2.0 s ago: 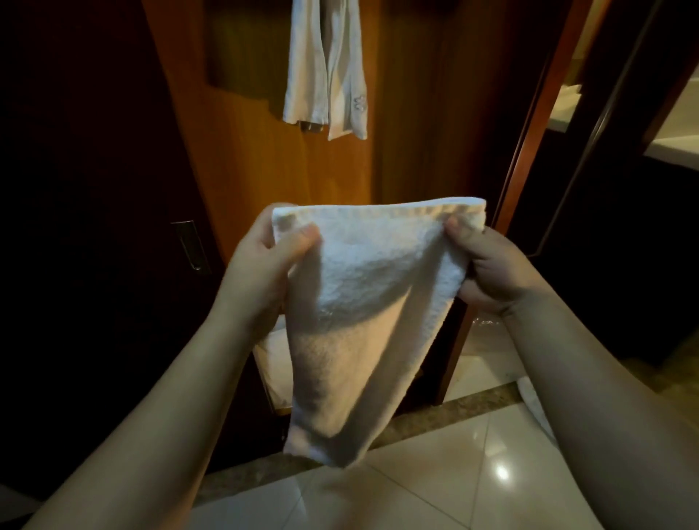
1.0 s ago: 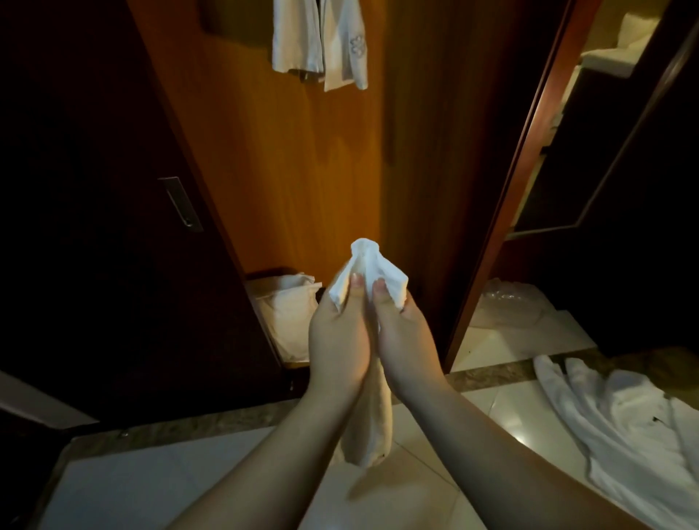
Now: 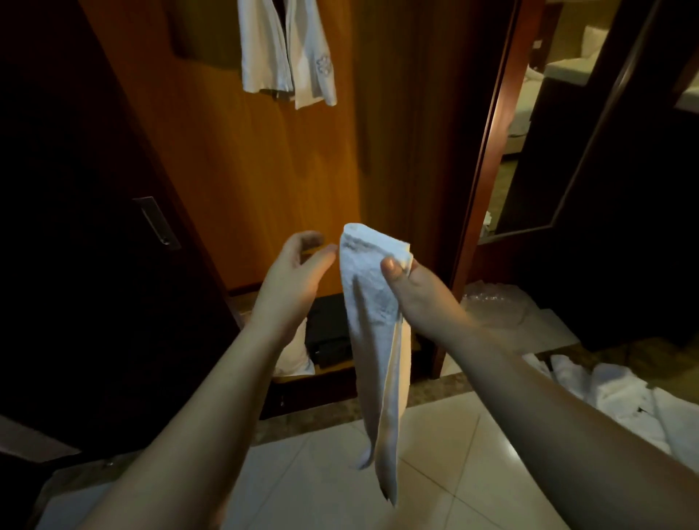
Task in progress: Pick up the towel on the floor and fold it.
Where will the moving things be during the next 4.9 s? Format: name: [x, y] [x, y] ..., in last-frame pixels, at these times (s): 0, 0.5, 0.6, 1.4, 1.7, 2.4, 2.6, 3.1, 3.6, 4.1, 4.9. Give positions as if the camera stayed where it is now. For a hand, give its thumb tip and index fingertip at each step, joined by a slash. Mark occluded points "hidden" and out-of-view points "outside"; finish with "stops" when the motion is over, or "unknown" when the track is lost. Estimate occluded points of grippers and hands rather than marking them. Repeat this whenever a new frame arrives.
white hand towel with red logo: [379, 344] [389, 331] [384, 325] [310, 279] [315, 282] [317, 298] [328, 308] [370, 259] [364, 265] [344, 242] [339, 228]
left hand: [338, 242]/[331, 229] [363, 231]/[370, 225] [360, 216]/[369, 209] [267, 93]/[275, 93] [269, 94]/[274, 101] [256, 107]/[236, 116] [271, 132]/[265, 148] [381, 264]/[369, 260] [354, 248]/[350, 253] [349, 315]/[323, 300] [362, 282]/[345, 274]
right hand: [374, 252]/[364, 271] [422, 174]/[383, 219] [454, 164]/[376, 198] [355, 246]/[332, 278] [369, 236]/[331, 260] [327, 320]/[314, 307] [336, 295]/[319, 290] [378, 225]/[373, 238] [371, 233]/[358, 246] [374, 230]/[342, 253] [350, 170]/[348, 194]

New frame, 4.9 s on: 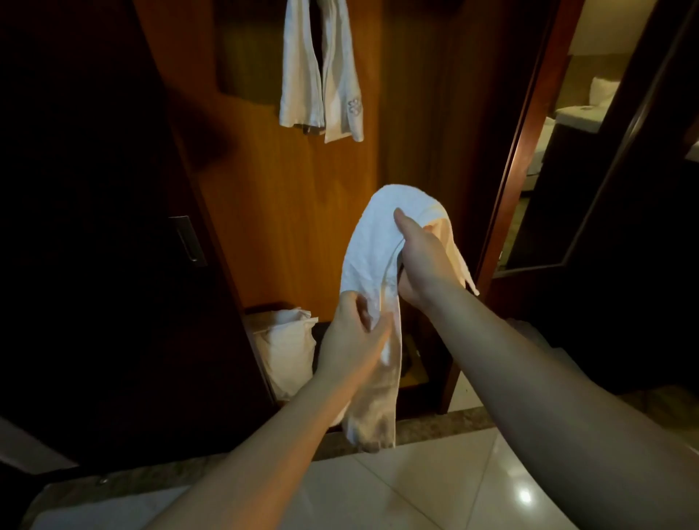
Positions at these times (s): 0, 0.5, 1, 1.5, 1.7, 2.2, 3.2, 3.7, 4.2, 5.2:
white hand towel with red logo: [371, 257] [372, 226] [383, 233] [390, 209] [400, 209] [408, 245] [385, 271] [385, 289] [379, 232] [322, 33]
left hand: [391, 309]/[373, 301] [370, 277]/[359, 269] [347, 261]/[354, 263] [366, 312]/[348, 285] [356, 317]/[350, 301] [295, 314]/[291, 317] [237, 303]/[247, 285] [231, 314]/[237, 336] [309, 372]/[296, 349] [280, 43]/[313, 49]
right hand: [387, 205]/[380, 225] [377, 188]/[378, 216] [388, 205]/[395, 212] [418, 173]/[413, 180] [425, 161]/[430, 168] [465, 186]/[469, 194] [482, 225]/[480, 227] [475, 246]/[466, 250] [436, 172]/[424, 183] [353, 6]/[362, 26]

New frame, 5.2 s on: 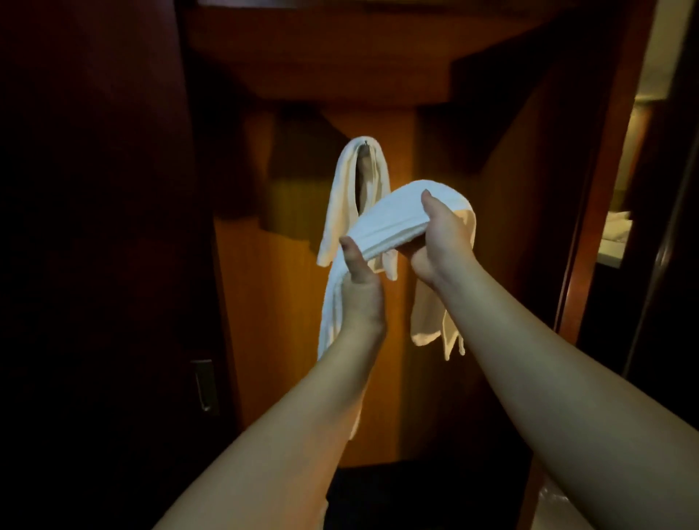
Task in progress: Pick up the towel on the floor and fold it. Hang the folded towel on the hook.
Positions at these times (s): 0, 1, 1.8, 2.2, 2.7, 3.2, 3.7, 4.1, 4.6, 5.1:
white hand towel with red logo: [388, 219] [360, 119] [349, 139] [340, 147] [334, 169] [327, 192] [327, 192] hidden hidden hidden
left hand: [350, 231]/[376, 229] [311, 100]/[334, 121] [317, 122]/[329, 144] [325, 143]/[350, 160] unknown
right hand: [416, 195]/[419, 206] [407, 85]/[397, 110] unknown

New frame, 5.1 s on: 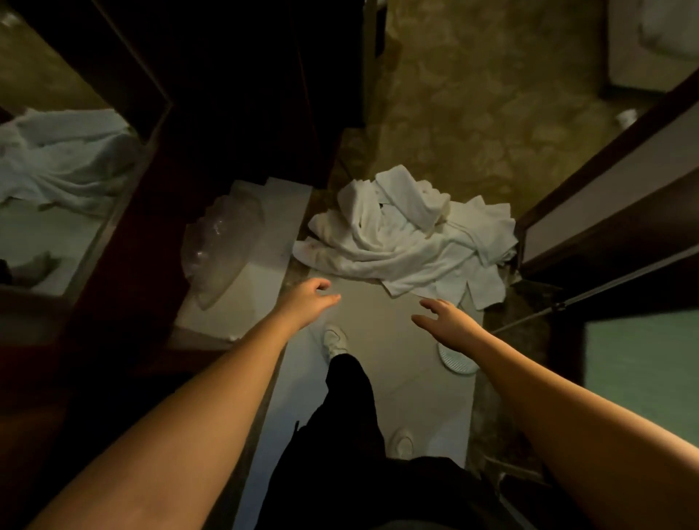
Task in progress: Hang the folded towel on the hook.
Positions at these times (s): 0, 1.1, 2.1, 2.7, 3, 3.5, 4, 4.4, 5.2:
white hand towel: [413, 200] [415, 188] [407, 187] [368, 142] [354, 101] [319, 153] hidden hidden hidden
left hand: [342, 296]/[331, 285] [415, 201]/[413, 209] [401, 204]/[406, 201] [359, 101]/[370, 131] [338, 80]/[345, 85] [295, 73]/[293, 86] unknown
right hand: [412, 317]/[421, 302] [426, 207]/[431, 206] [421, 194]/[414, 204] [401, 109]/[373, 126] [393, 37]/[356, 83] outside/[258, 60] unknown

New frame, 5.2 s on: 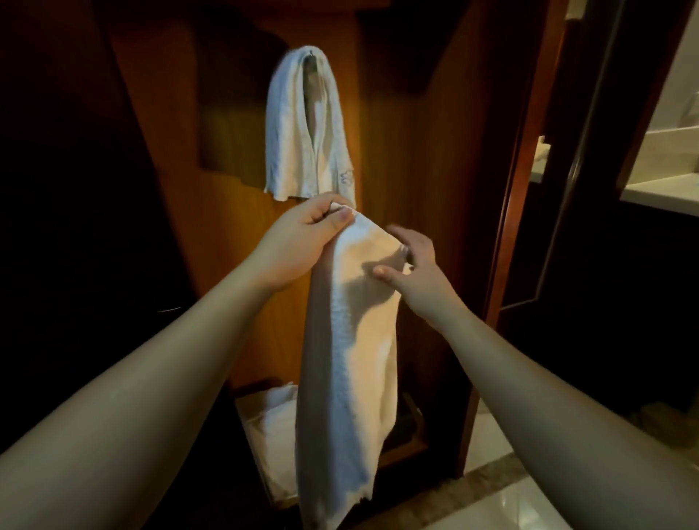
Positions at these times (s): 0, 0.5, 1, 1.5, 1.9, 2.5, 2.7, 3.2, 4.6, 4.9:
white hand towel: [349, 355] [334, 370] [328, 373] [336, 419] [340, 455] [334, 463] [338, 450] [338, 449] [331, 437] [337, 425]
left hand: [348, 209]/[358, 221] [257, 194]/[268, 205] [247, 227]/[254, 237] [259, 294]/[268, 308] [249, 343]/[247, 354] [302, 366]/[310, 368] [301, 365]/[311, 367] [316, 358]/[318, 352] [283, 350]/[296, 353] [278, 341]/[290, 344]
right hand: [364, 266]/[386, 233] [383, 318]/[396, 322] [429, 310]/[440, 325] [414, 320]/[406, 303] [417, 351]/[404, 337] [358, 389]/[360, 384] [381, 374]/[382, 368] [362, 374]/[359, 374] [403, 389]/[404, 387] [404, 344]/[411, 349]

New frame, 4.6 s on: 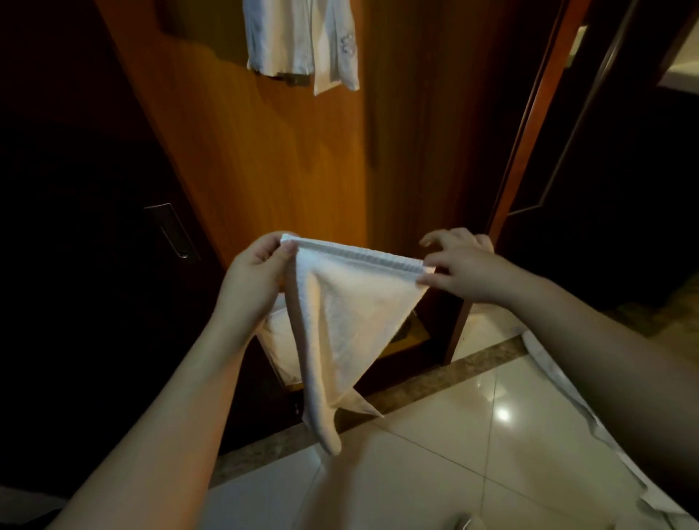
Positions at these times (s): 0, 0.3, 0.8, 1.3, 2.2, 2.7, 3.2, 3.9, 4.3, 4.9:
white hand towel: [344, 322] [350, 311] [369, 291] [347, 302] [379, 290] [366, 288] [373, 311] [358, 338] [368, 344] [377, 338]
left hand: [290, 238]/[304, 240] [283, 228]/[297, 231] [296, 211]/[309, 214] [280, 194]/[294, 193] [288, 173]/[306, 172] [271, 171]/[291, 193] [309, 238]/[318, 240] [341, 269]/[351, 273] [364, 272]/[379, 275] [335, 220]/[381, 255]
right hand: [415, 278]/[415, 278] [420, 233]/[425, 239] [441, 192]/[441, 200] [428, 198]/[429, 205] [445, 207]/[413, 208] [428, 181]/[395, 192] [411, 226]/[401, 234] [365, 286]/[351, 279] [350, 279]/[358, 259] [371, 278]/[356, 270]

